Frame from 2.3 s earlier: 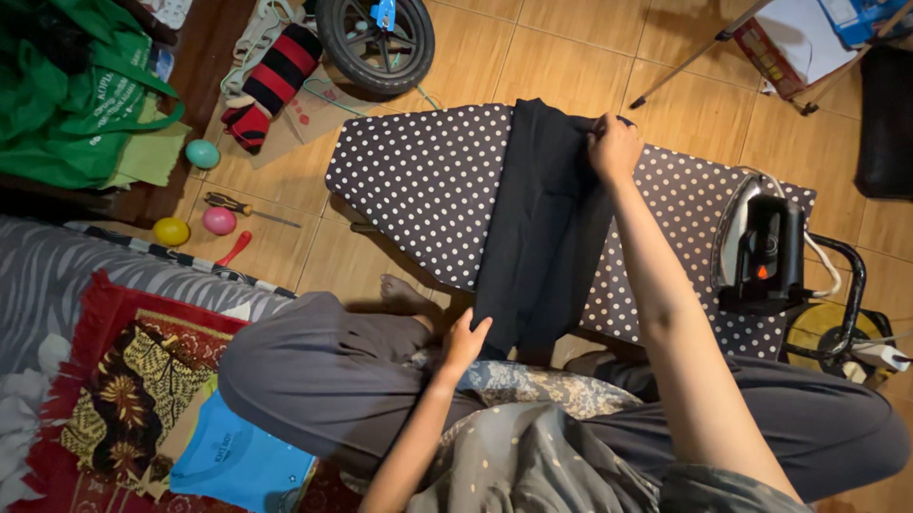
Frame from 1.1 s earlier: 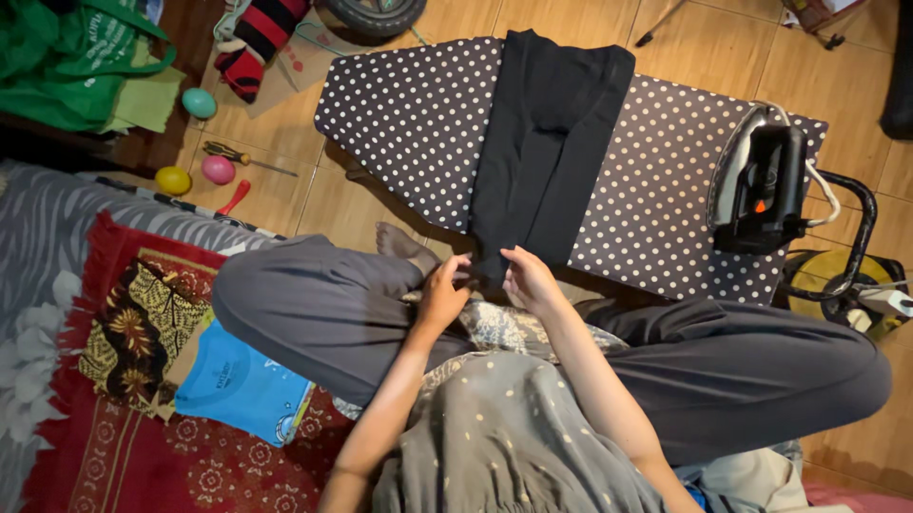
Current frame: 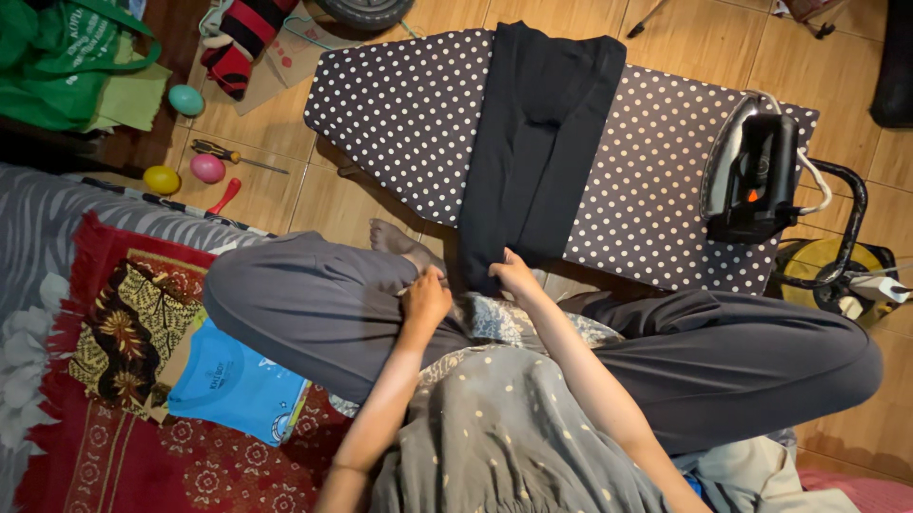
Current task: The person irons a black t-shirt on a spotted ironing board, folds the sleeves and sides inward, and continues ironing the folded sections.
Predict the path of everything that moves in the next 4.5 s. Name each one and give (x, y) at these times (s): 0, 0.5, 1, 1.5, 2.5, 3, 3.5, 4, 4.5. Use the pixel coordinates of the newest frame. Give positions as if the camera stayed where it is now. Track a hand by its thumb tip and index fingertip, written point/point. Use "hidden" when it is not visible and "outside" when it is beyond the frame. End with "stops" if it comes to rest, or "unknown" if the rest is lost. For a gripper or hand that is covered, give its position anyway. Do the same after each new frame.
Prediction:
black electric iron: (750, 174) (750, 174) (750, 174) (750, 174) (750, 174) (750, 174) (731, 169) (716, 142) (567, 86)
left hand: (444, 285)/(439, 272) (474, 240)/(460, 251) (473, 255)/(454, 252) (479, 251)/(460, 245) (474, 218)/(461, 216) (474, 226)/(456, 221) (479, 215)/(461, 190) (487, 193)/(487, 168) (486, 195)/(474, 195)
right hand: (490, 272)/(484, 255) (480, 284)/(477, 287) (497, 285)/(498, 284) (543, 133)/(563, 106) (579, 70)/(602, 60) (560, 73)/(596, 42) (731, 146)/(767, 153) (704, 100)/(721, 103) (532, 97)/(571, 75)

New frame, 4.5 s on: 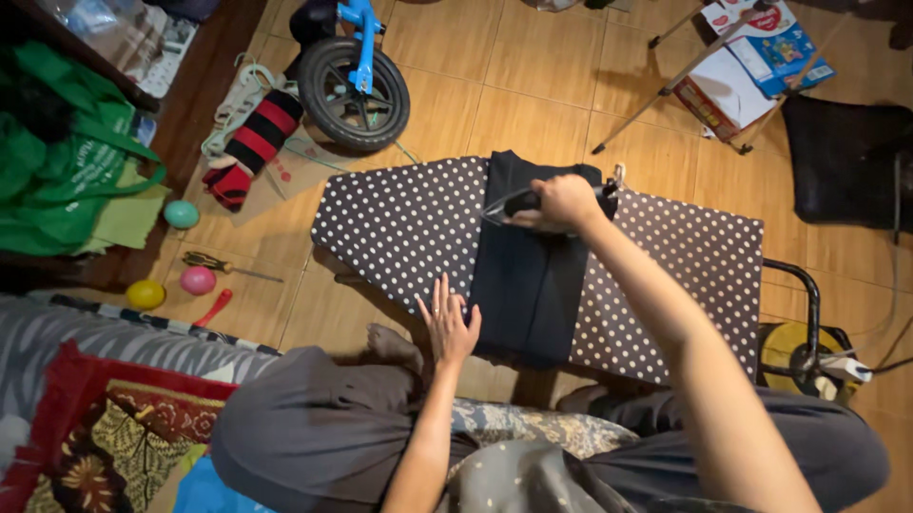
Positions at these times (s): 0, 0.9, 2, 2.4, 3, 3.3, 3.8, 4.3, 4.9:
black electric iron: (549, 208) (572, 200) (565, 194) (566, 202) (577, 202) (563, 222) (551, 203) (557, 195) (642, 234)
right hand: (516, 217)/(550, 196) (534, 190)/(564, 182) (528, 186)/(558, 180) (538, 199)/(566, 189) (545, 187)/(575, 184) (538, 234)/(567, 215) (521, 204)/(550, 190) (525, 196)/(555, 185) (608, 213)/(635, 209)

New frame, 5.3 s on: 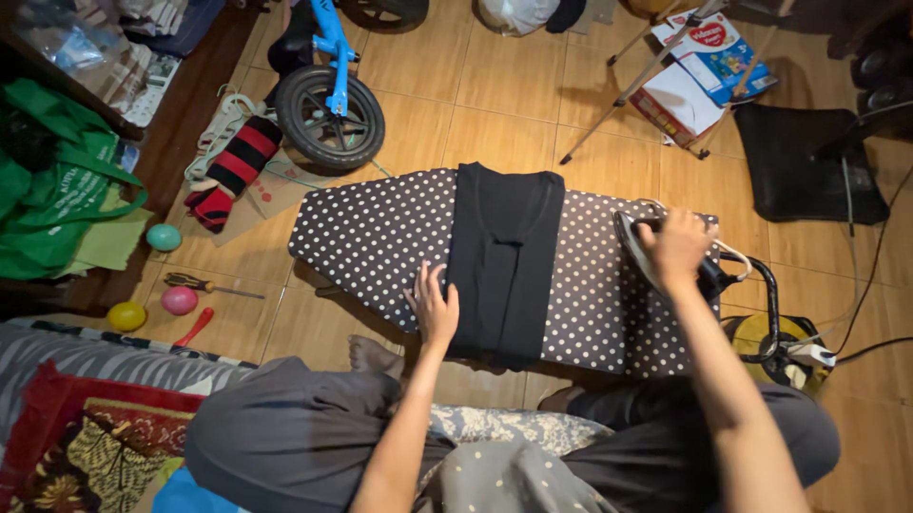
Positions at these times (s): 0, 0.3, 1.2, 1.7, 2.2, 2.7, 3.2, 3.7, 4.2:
black t-shirt: (502, 265) (498, 263) (509, 266) (513, 251) (510, 245) (501, 254) stops
black electric iron: (671, 254) (675, 259) (675, 259) (675, 259) (666, 241) (662, 249) (654, 254) (553, 237) (511, 247)
left hand: (452, 285)/(439, 267) (466, 226)/(446, 215) (505, 187)/(494, 162) (495, 277)/(488, 250) (476, 216)/(457, 208) (480, 224)/(474, 223) (457, 310)/(449, 304) (438, 320)/(430, 335) (435, 327)/(426, 339)
right hand: (633, 227)/(665, 209) (508, 244)/(528, 216) (562, 169)/(599, 151) (506, 277)/(524, 245) (671, 232)/(709, 203) (664, 249)/(686, 208) (636, 230)/(664, 222) (536, 232)/(564, 216) (482, 233)/(515, 229)

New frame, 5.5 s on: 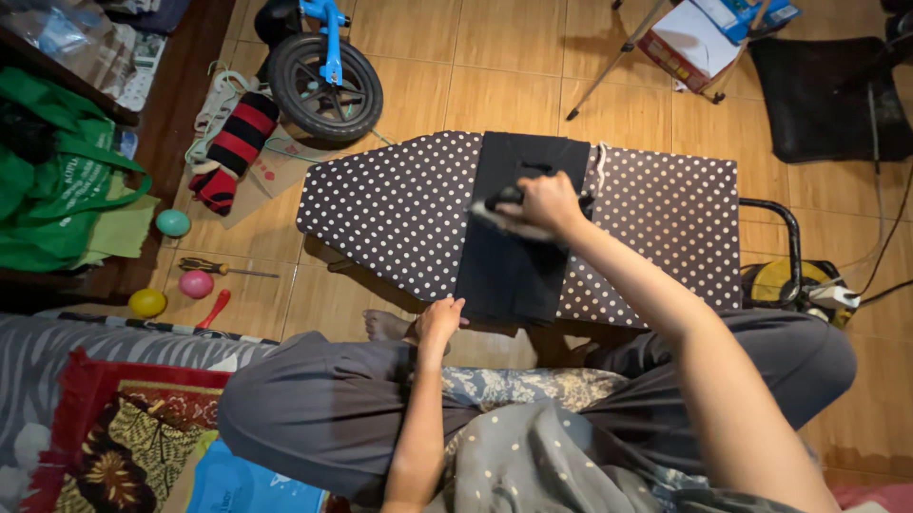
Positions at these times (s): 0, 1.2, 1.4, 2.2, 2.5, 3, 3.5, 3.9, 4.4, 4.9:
black electric iron: (531, 215) (537, 193) (528, 244) (592, 220) (603, 222) (601, 221) (576, 257) (572, 256) (534, 228) (542, 224)
left hand: (462, 300)/(459, 314) (459, 291)/(450, 291) (460, 293)/(451, 292) (479, 233)/(466, 212) (509, 224)/(497, 195) (507, 226)/(505, 200) (498, 281)/(489, 248) (436, 281)/(424, 270) (453, 289)/(441, 279) (454, 292)/(439, 282)
right hand: (500, 210)/(526, 196) (502, 184)/(530, 178) (503, 244)/(534, 234) (566, 210)/(596, 204) (580, 206)/(612, 204) (579, 205)/(612, 207) (551, 258)/(580, 247) (546, 254)/(573, 244) (505, 228)/(535, 219) (515, 205)/(544, 206)

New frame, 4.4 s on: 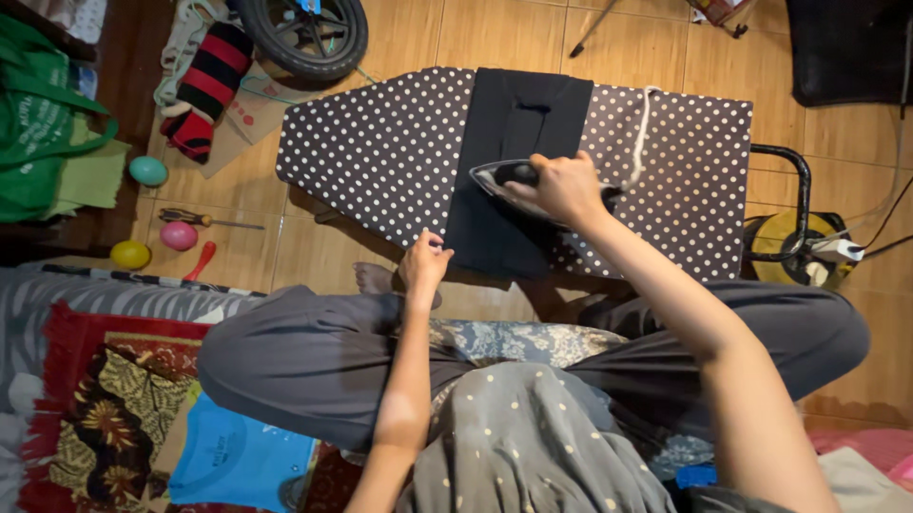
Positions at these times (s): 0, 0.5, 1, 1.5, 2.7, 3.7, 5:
black electric iron: (538, 190) (547, 185) (542, 190) (525, 209) (521, 216) (549, 189) (714, 189)
left hand: (451, 251)/(438, 241) (451, 254)/(436, 243) (451, 256)/(435, 245) (449, 257)/(433, 246) (400, 223)/(396, 217) (457, 237)/(438, 219) (459, 225)/(445, 219)
right hand: (507, 189)/(539, 180) (518, 164)/(549, 166) (516, 168)/(544, 169) (499, 209)/(527, 196) (483, 218)/(508, 207) (524, 173)/(552, 168) (535, 246)/(551, 247)

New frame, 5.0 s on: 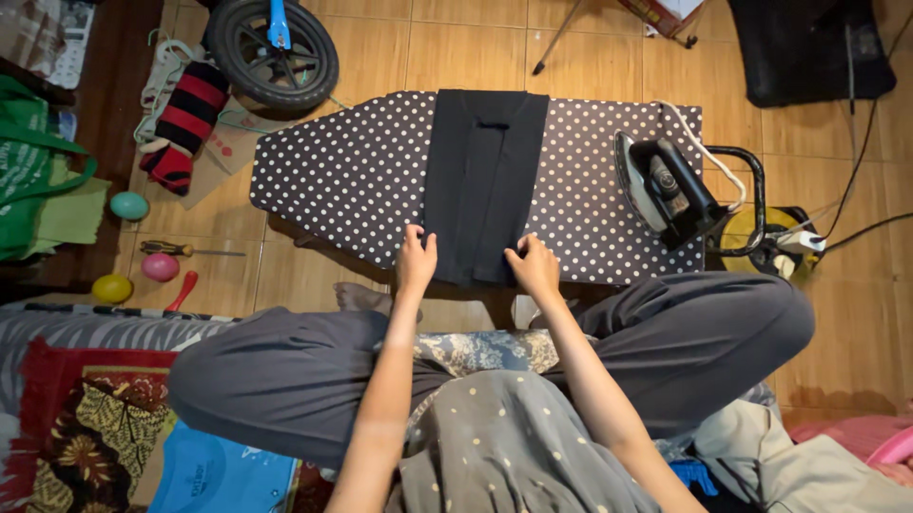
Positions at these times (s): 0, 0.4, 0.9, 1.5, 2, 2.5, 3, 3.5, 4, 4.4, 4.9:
black t-shirt: (482, 185) (485, 180) (484, 205) (480, 214) (483, 186) (483, 183) stops
black electric iron: (666, 190) (666, 190) (666, 190) (666, 190) (666, 190) (666, 190) (666, 190) (666, 190) (666, 190) (657, 179) (481, 190)
left hand: (433, 235)/(419, 230) (440, 242)/(427, 249) (447, 298)/(431, 309) (443, 281)/(454, 286) (433, 157)/(440, 165) (416, 138)/(429, 153) (434, 155)/(426, 162) (477, 208)/(469, 181) (428, 226)/(414, 208) (428, 230)/(411, 215) (433, 238)/(386, 218)
right hand: (507, 250)/(522, 249) (523, 259)/(526, 268) (534, 305)/(543, 290) (554, 278)/(553, 264) (542, 141)/(539, 138) (539, 137)/(545, 137) (527, 160)/(539, 146) (485, 209)/(490, 179) (654, 131)/(703, 109) (636, 147)/(678, 157) (469, 214)/(488, 182)

